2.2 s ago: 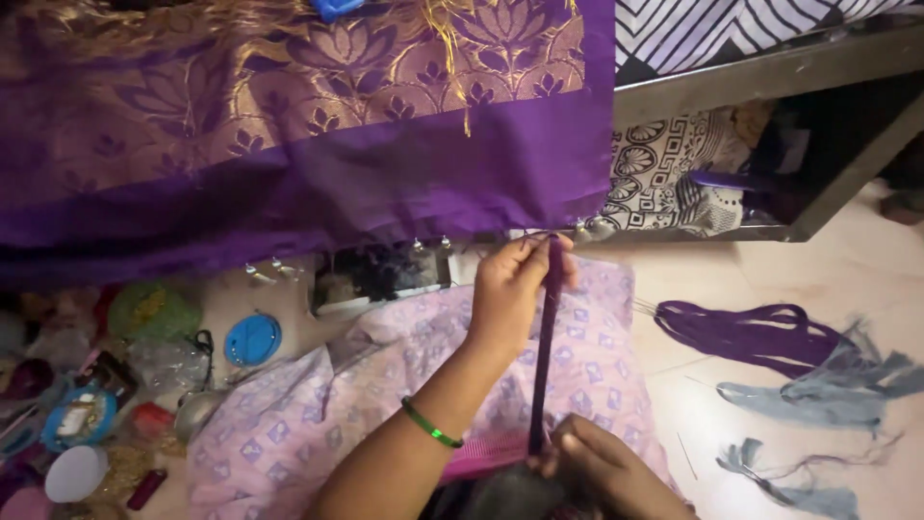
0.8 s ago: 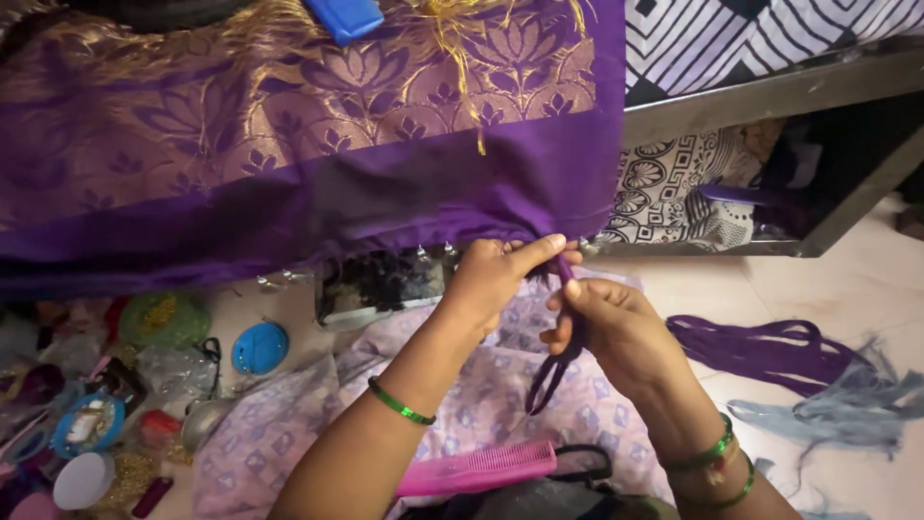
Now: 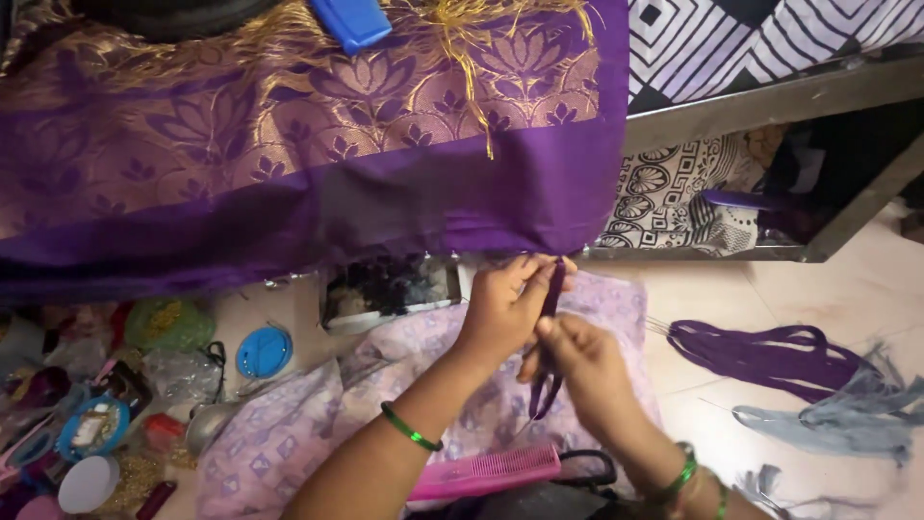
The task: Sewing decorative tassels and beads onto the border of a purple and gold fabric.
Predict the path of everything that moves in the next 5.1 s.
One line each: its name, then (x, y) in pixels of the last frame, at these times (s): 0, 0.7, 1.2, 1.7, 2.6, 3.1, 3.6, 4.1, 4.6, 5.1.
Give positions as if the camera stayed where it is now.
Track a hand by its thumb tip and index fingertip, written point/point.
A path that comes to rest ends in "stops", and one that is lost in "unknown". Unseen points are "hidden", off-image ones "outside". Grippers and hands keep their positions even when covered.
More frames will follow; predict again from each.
purple thread bundle with needle: (547, 339) (540, 333) (549, 320) (528, 322) (541, 325) (539, 330) (537, 322) (544, 330) (537, 342) (522, 322)
pink comb: (484, 472) (484, 472) (484, 472) (427, 469) (600, 277) (599, 310) (473, 457) stops
left hand: (555, 269)/(564, 263) (528, 264)/(532, 252) (554, 238)/(565, 236) (547, 238)/(560, 247) (550, 240)/(563, 252) (542, 234)/(554, 245) (542, 264)/(555, 267) (544, 282)/(537, 269) (568, 260)/(580, 259) (560, 241)/(554, 231)
right hand: (544, 326)/(531, 345) (555, 244)/(543, 266) (558, 308)/(577, 287) (488, 474)/(459, 449) (675, 293)/(627, 261) (652, 300)/(623, 287) (551, 460)/(523, 435) (560, 245)/(549, 263) (578, 282)/(563, 303) (593, 241)/(600, 229)

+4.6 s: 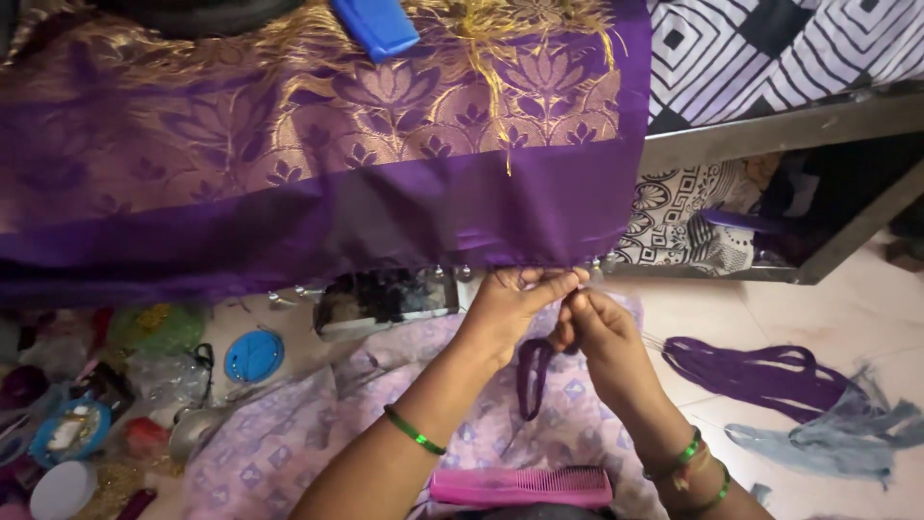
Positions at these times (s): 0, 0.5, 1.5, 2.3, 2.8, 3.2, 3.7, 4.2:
purple thread bundle with needle: (537, 358) (522, 337) (526, 329) (535, 325) (536, 326) (534, 329) (535, 328) (542, 319)
gold thread strand: hidden hidden (577, 187) (574, 87) (590, 75) (567, 210) hidden hidden
left hand: (571, 279)/(583, 278) (563, 260)/(557, 249) (571, 266)/(570, 267) (572, 267)/(572, 270) (574, 267)/(576, 270) (572, 270)/(574, 277) (541, 259)/(556, 267) (560, 276)/(572, 276)
right hand: (580, 300)/(564, 320) (597, 261)/(603, 250) (611, 225)/(604, 227) (578, 95)/(595, 81) (600, 98)/(610, 99) (593, 276)/(593, 282) (828, 358)/(817, 338) (546, 350)/(524, 291)

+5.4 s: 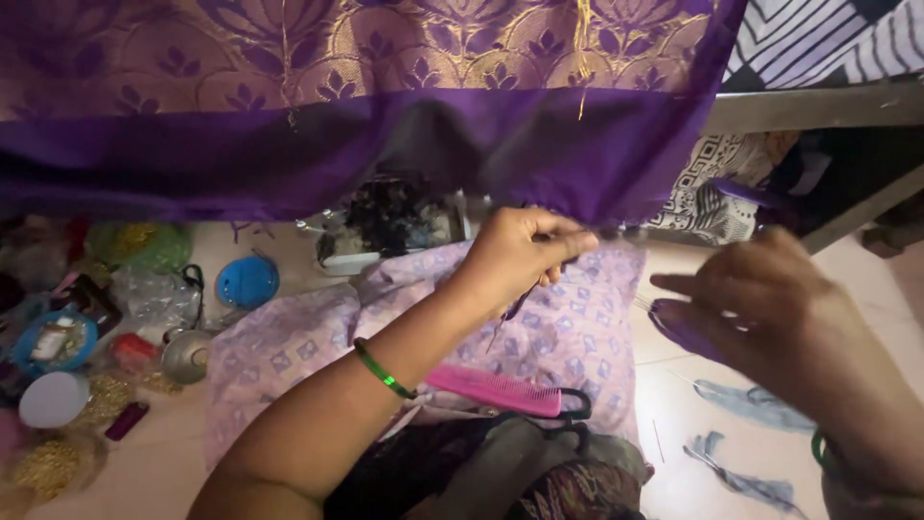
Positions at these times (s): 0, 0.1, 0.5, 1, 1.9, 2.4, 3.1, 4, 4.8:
purple thread bundle with needle: (515, 306) (521, 300) (555, 247) (548, 248) (534, 249) (540, 250) hidden (571, 255) (550, 257)
left hand: (591, 243)/(591, 243) (596, 255)/(598, 252) (586, 248)/(578, 253) (562, 238)/(563, 223) (563, 244)/(561, 232) (567, 247)/(564, 246) (572, 236)/(569, 225) (564, 234)/(558, 241) (585, 256)/(581, 250)
right hand: (667, 325)/(678, 300) (671, 278)/(662, 258) (585, 249)/(573, 237) (576, 210)/(577, 205) (571, 228)/(556, 212) (582, 253)/(578, 226) (580, 211)/(575, 210) (593, 248)/(582, 248) (596, 245)/(603, 242)

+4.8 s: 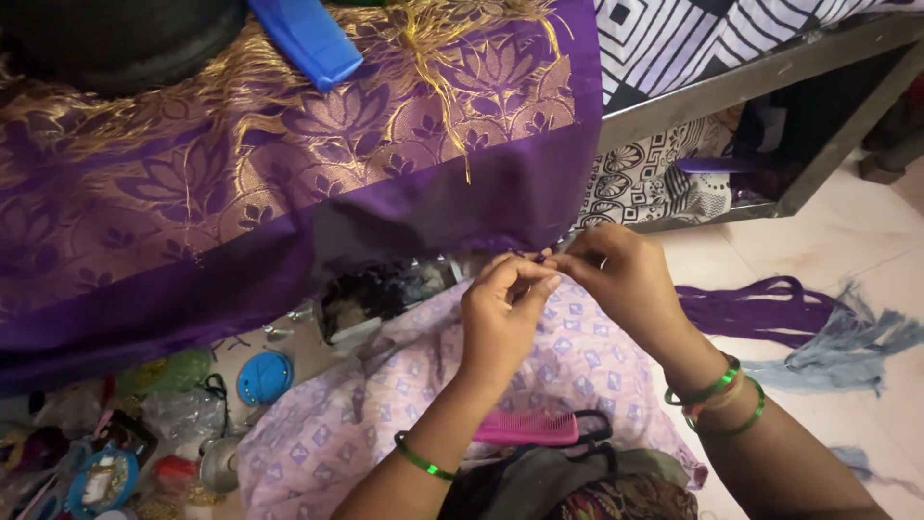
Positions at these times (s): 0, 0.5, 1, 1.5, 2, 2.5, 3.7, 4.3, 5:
gold thread strand: (550, 261) (546, 255) (547, 259) (548, 264) (550, 269) (544, 273) (541, 275) (532, 265) (543, 255)
left hand: (553, 279)/(547, 275) (548, 278)/(545, 273) (539, 277)/(533, 274) (544, 287)/(541, 285) (539, 288)/(538, 286) (537, 291)/(534, 289) (514, 279)/(521, 256) (509, 257)/(505, 262) (545, 268)/(538, 262)
right hand: (563, 262)/(570, 257) (571, 253)/(565, 244) (555, 272)/(542, 260) (570, 271)/(558, 265) (588, 263)/(589, 251) (581, 267)/(583, 255) (557, 289)/(560, 279) (567, 279)/(546, 273) (564, 245)/(556, 244)

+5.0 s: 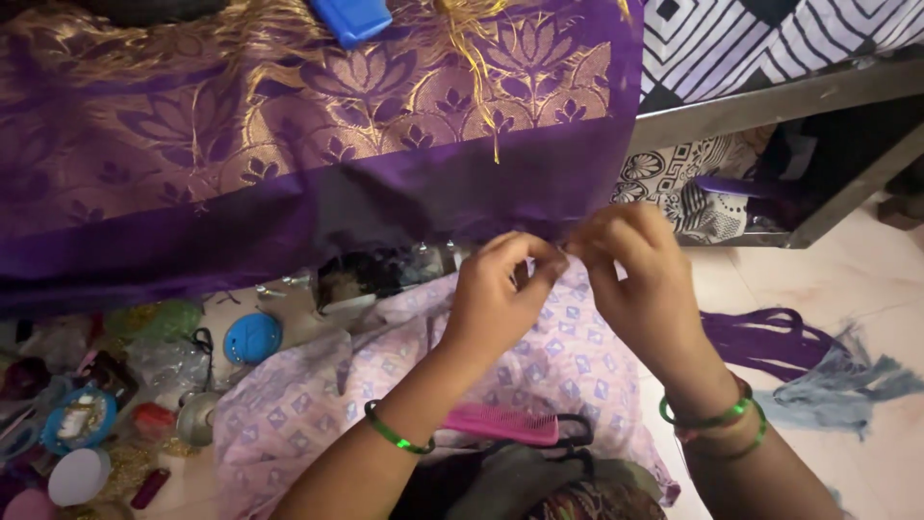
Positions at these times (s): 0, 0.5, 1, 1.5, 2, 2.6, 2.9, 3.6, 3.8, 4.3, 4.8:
purple thread bundle with needle: (523, 274) hidden hidden hidden (538, 291) (539, 276) (538, 265) (523, 274) (519, 277) (509, 283) (529, 270)
black-handled scissors: (567, 433) (567, 433) (567, 433) (567, 433) (567, 433) (634, 456) (658, 464) (652, 331) (653, 325) (699, 297) (639, 250)
gold thread strand: (563, 251) (541, 240) (566, 261) (566, 266) (551, 272) (549, 238) (549, 230) (535, 247) (531, 247) hidden hidden
left hand: (562, 265)/(555, 258) (544, 264)/(531, 258) (556, 272)/(549, 265) (553, 271)/(547, 265) (519, 254)/(512, 259) (544, 260)/(539, 255) (554, 244)/(547, 242) (521, 257)/(516, 261) (514, 254)/(513, 259) (549, 220)/(553, 219) (535, 247)/(543, 244)
right hand: (588, 244)/(581, 240) (563, 267)/(550, 245) (579, 274)/(585, 263) (583, 271)/(585, 267) (584, 280)/(594, 281) (587, 464)/(568, 433) (692, 484)/(664, 461) (704, 400)/(695, 395) (672, 393)/(695, 387) (719, 373)/(746, 339) (661, 325)/(673, 252)

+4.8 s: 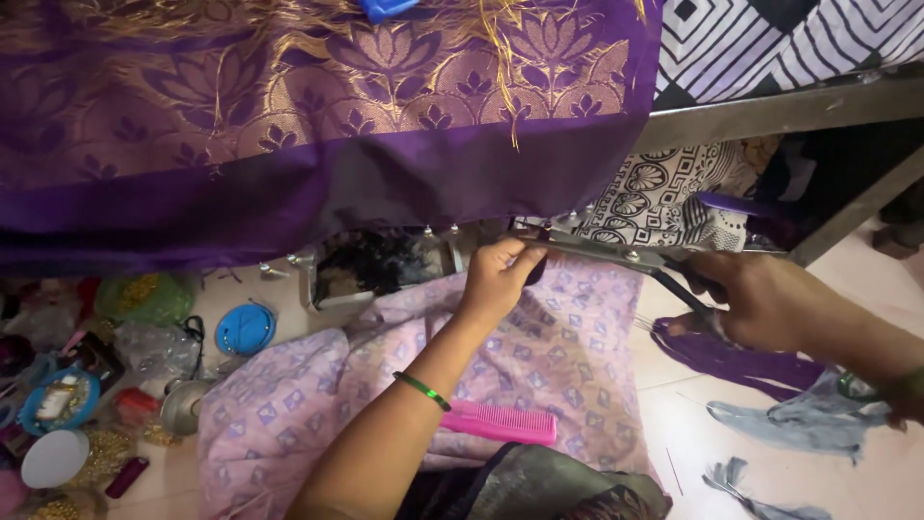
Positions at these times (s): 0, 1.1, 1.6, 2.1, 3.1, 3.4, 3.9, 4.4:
purple thread bundle with needle: (534, 270) (472, 384) (418, 308) (632, 298) (586, 297) (655, 325) (613, 291) (565, 254)
black-handled scissors: (642, 260) (606, 469) stops
left hand: (541, 248)/(550, 247) (467, 449)/(479, 455) (342, 332)/(346, 316) (559, 212)/(570, 208) (617, 368)/(626, 314) (568, 351)/(551, 356) (527, 222)/(533, 223) (540, 271)/(542, 261)
right hand: (661, 330)/(676, 261) (587, 395)/(576, 390) (510, 283)/(501, 275) (692, 273)/(729, 237) (604, 325)/(606, 309) (861, 305)/(831, 289) (743, 297)/(747, 289) (582, 274)/(567, 255)

